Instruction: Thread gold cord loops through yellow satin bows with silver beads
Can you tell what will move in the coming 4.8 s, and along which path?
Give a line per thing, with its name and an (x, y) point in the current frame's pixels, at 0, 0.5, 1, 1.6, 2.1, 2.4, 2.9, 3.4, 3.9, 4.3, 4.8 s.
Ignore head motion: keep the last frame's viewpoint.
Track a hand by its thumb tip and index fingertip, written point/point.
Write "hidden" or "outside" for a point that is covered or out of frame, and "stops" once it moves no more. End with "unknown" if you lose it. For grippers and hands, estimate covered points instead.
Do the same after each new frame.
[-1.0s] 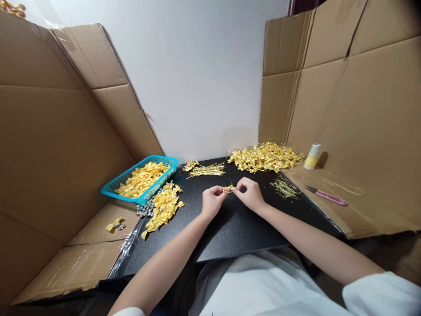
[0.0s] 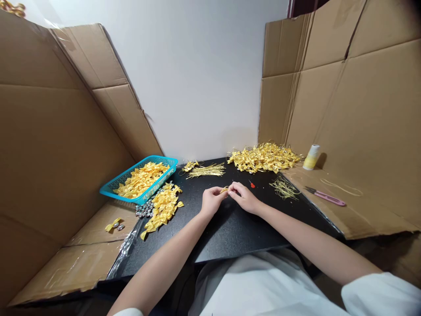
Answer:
yellow satin bow with silver bead: (224, 190) (220, 184) (219, 181) (221, 182) (228, 191) (229, 191) (233, 196) (236, 198) (227, 192) (227, 186) (233, 208)
thin gold cord: (228, 190) (223, 195) (228, 188) (232, 188) (238, 186) (239, 185) (241, 187) (243, 188) (230, 192) (237, 201) (242, 206)
left hand: (230, 191)/(228, 193) (222, 185)/(220, 186) (220, 183)/(217, 184) (221, 184)/(216, 185) (228, 193)/(225, 193) (228, 193)/(227, 196) (232, 198)/(232, 201) (233, 201)/(232, 203) (235, 191)/(230, 193) (226, 190)/(225, 188) (231, 207)/(232, 208)
right hand: (229, 192)/(230, 197) (225, 202)/(227, 205) (235, 190)/(236, 193) (245, 177)/(245, 178) (249, 168)/(254, 170) (250, 167)/(255, 170) (253, 163)/(259, 167) (252, 161)/(260, 165) (240, 179)/(244, 185) (255, 192)/(260, 198) (248, 188)/(253, 193)

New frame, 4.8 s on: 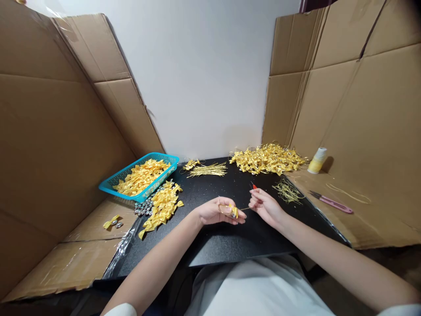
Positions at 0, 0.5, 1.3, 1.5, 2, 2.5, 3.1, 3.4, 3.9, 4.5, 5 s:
yellow satin bow with silver bead: (235, 212) (237, 199) (234, 191) stops
thin gold cord: (244, 209) (237, 194) (247, 191) (247, 194) (246, 205) (242, 207) (240, 205) (241, 205) (239, 203) (234, 201) (234, 198)
left hand: (233, 211)/(233, 211) (235, 201)/(231, 202) (232, 195)/(230, 193) (233, 193)/(230, 194) (235, 193)/(231, 196) (235, 193)/(231, 195) (235, 193)/(231, 194) (236, 194)/(233, 196) (238, 196)/(234, 197) stops
right hand: (251, 191)/(256, 196) (234, 181)/(239, 184) (268, 170)/(276, 178) (267, 173)/(277, 183) (253, 182)/(250, 192) (245, 184)/(243, 191) (248, 184)/(248, 193) (242, 191)/(250, 195) (237, 195)/(250, 194) stops

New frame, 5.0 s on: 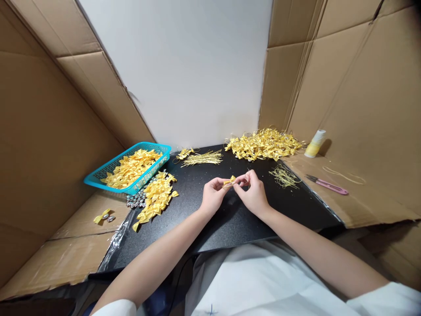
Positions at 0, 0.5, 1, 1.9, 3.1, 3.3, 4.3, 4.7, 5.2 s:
thin gold cord: (230, 186) (230, 185) (231, 187) (234, 189) (232, 189) (232, 189) (240, 184) (244, 184) (242, 187)
left hand: (235, 184)/(230, 184) (234, 183)/(230, 183) (233, 184)/(232, 182) (231, 185)/(233, 186) (234, 184)/(232, 183) (234, 185)/(232, 183) (224, 179)/(222, 178) (228, 183)/(225, 182) (227, 180)/(224, 178)
right hand: (235, 183)/(246, 183) (236, 183)/(246, 184) (236, 182)/(247, 185) (233, 179)/(249, 182) (235, 184)/(245, 186) (236, 184)/(244, 185) (258, 166)/(261, 175) (260, 168)/(262, 173) (258, 178)/(255, 178)

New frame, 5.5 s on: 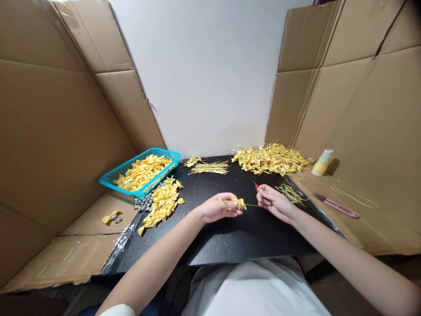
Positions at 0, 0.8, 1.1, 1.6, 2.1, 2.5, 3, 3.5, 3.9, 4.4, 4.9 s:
yellow satin bow with silver bead: (241, 204) (235, 188) stops
thin gold cord: (252, 205) (240, 191) (238, 193) stops
left hand: (239, 204)/(236, 202) (233, 192)/(232, 190) (232, 191)/(231, 190) (234, 193)/(231, 191) stops
right hand: (258, 191)/(260, 192) (246, 185)/(247, 188) (242, 194)/(241, 199) stops

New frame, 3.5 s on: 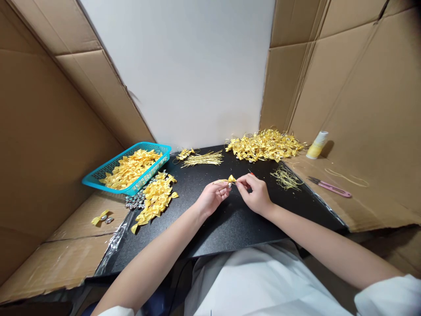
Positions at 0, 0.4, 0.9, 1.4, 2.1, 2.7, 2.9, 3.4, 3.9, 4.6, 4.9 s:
right hand: (239, 182)/(238, 188) (240, 182)/(239, 187) (238, 183)/(237, 188) (237, 183)/(236, 188) (234, 182)/(235, 186) (234, 181)/(234, 183) (235, 181)/(235, 184) (235, 183)/(233, 184) (232, 183)/(231, 184) (233, 177)/(233, 181) (245, 169)/(244, 171)

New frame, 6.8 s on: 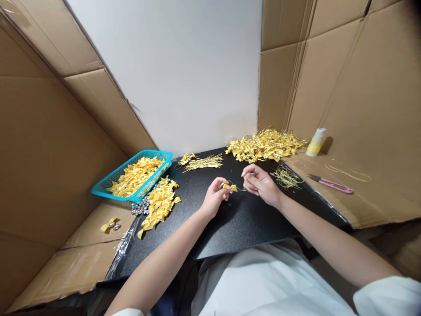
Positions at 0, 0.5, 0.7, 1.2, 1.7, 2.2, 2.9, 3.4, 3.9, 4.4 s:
thin gold cord: (241, 190) (233, 183) (228, 182) stops
right hand: (246, 174)/(244, 177) (239, 184)/(235, 182) (235, 188)/(232, 189) (237, 186)/(237, 190) (237, 184)/(236, 188) stops

